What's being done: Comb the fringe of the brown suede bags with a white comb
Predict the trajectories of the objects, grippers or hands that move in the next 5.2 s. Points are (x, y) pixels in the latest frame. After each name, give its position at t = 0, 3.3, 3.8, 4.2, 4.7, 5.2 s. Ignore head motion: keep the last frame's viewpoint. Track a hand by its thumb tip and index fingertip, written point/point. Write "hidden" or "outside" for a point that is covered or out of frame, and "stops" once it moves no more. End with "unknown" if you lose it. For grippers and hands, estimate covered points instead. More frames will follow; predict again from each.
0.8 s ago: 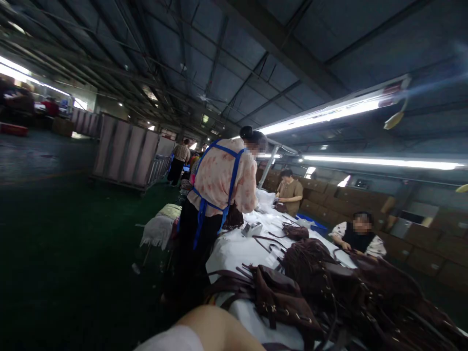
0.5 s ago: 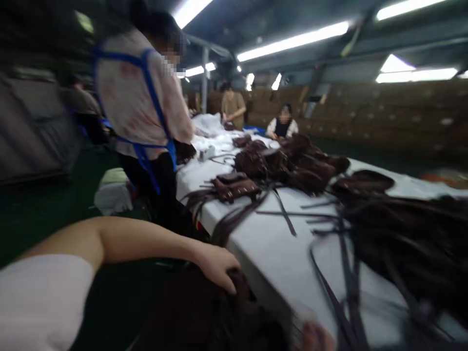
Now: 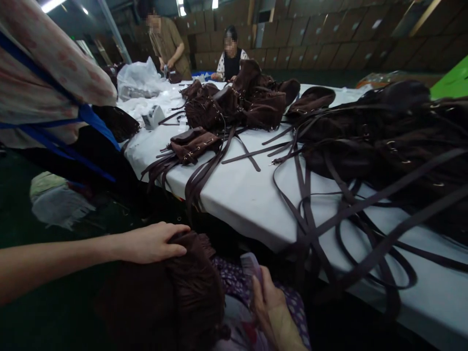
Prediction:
white comb: (251, 270) hidden (264, 261) (232, 255) (224, 229) (239, 248)
brown suede fringed bag: (168, 292) hidden (164, 307) (166, 309) (180, 297) (167, 302)

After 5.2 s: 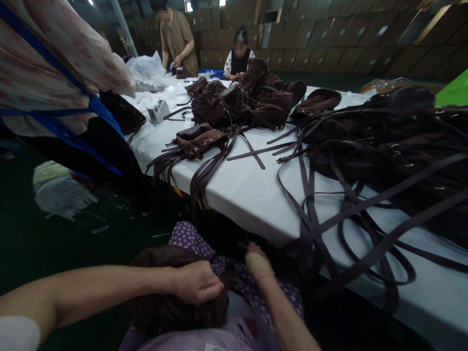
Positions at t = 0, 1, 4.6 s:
white comb: (244, 244) (227, 249) (266, 239)
brown suede fringed bag: (175, 291) (198, 278) hidden
left hand: (222, 272)/(206, 281) (195, 264)/(195, 259) unknown
right hand: (250, 253)/(247, 248) (232, 256)/(227, 258) (263, 259)/(263, 244)

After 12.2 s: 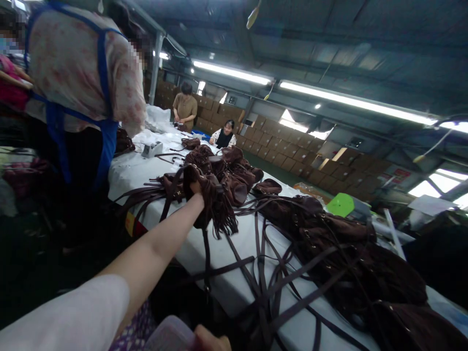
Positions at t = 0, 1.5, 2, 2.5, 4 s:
white comb: (173, 334) (242, 251) (276, 255) (239, 251) (300, 268)
right hand: (200, 330)/(205, 334) (240, 255)/(239, 259) (270, 269)/(268, 272) (241, 260)/(243, 268) (277, 285)/(277, 290)

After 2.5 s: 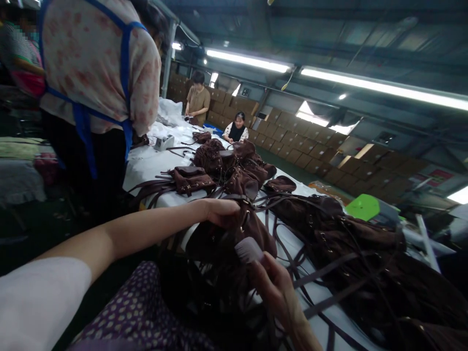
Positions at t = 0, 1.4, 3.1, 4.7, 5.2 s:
white comb: (249, 253) (319, 278) (280, 294) (215, 271) (184, 276)
brown suede fringed bag: hidden (242, 265) (220, 282) (110, 334) (146, 317)
right hand: (251, 262)/(254, 271) (291, 294)/(290, 299) (279, 299)/(267, 285) (216, 269)/(213, 278) (189, 292)/(183, 291)

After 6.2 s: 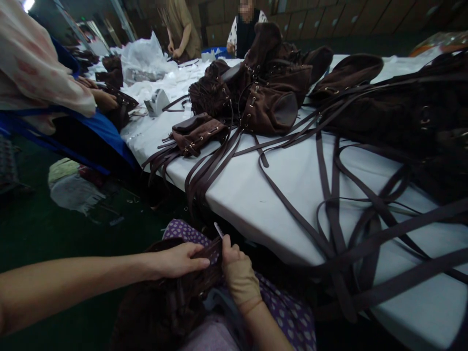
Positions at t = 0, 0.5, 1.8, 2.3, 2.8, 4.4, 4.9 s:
white comb: (219, 232) (248, 244) (242, 253) (220, 235) (216, 233) (224, 246) (259, 259)
brown suede fringed bag: (170, 297) (167, 300) (165, 293) (177, 287) (173, 291) (173, 281) (171, 256)
left hand: (211, 262)/(207, 263) (200, 281)/(195, 289) (189, 287)/(209, 249) (197, 257)/(200, 239) (199, 260)/(197, 250) (211, 246)/(206, 255) (189, 203)/(187, 214)
right hand: (231, 249)/(225, 237) (248, 245)/(243, 244) (243, 263)/(238, 264) (222, 248)/(215, 248) (220, 243)/(215, 241) (225, 237)/(214, 237) (257, 255)/(254, 258)

